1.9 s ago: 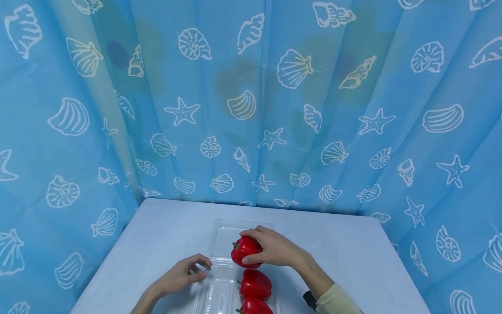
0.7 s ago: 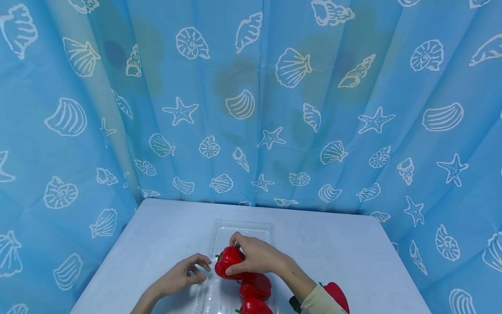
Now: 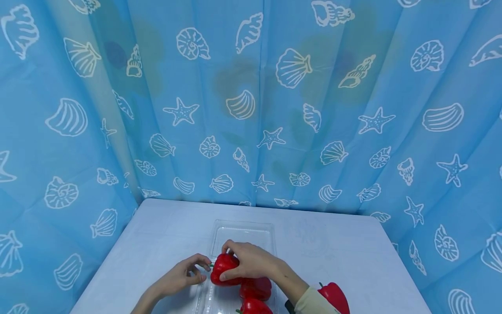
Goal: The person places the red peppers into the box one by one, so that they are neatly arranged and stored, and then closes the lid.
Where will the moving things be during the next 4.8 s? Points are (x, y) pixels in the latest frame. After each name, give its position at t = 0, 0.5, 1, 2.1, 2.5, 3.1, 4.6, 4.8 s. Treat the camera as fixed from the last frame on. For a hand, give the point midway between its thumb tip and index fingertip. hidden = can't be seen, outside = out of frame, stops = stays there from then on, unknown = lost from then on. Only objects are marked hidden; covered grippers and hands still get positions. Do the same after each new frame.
red bell pepper: (226, 270) (225, 273) (225, 277) (223, 286) (223, 288) (223, 290) (225, 285) (225, 285)
right hand: (229, 263) (229, 267) (230, 271) (229, 279) (229, 279) (230, 281) (255, 264) (269, 259)

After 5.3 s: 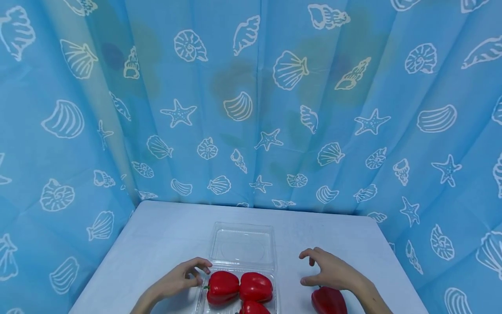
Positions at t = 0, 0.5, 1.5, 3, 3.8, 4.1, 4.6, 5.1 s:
red bell pepper: (329, 301) (329, 301) (328, 300) (280, 276) (231, 290) (223, 297) (223, 304) (222, 306)
right hand: (303, 267) (322, 277) (326, 288) (283, 264) (237, 280) (229, 289) (225, 301) (226, 305)

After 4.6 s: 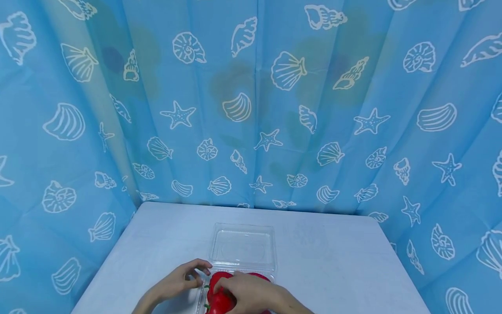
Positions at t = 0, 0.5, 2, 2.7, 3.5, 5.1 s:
right hand: (224, 301) (225, 305) (229, 292) (277, 243) (285, 241) outside

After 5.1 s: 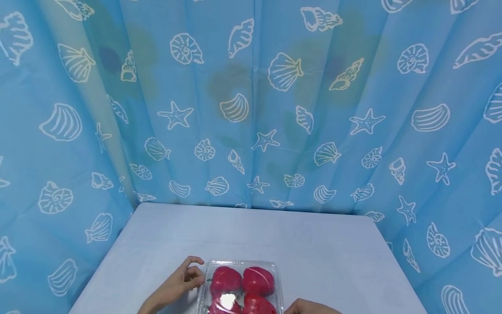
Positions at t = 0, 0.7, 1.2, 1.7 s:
red bell pepper: (226, 281) (231, 268) stops
red bell pepper: (225, 306) (228, 296) stops
clear plastic clamshell box: (242, 292) (245, 282) stops
left hand: (210, 263) (214, 269) (214, 276) (213, 276)

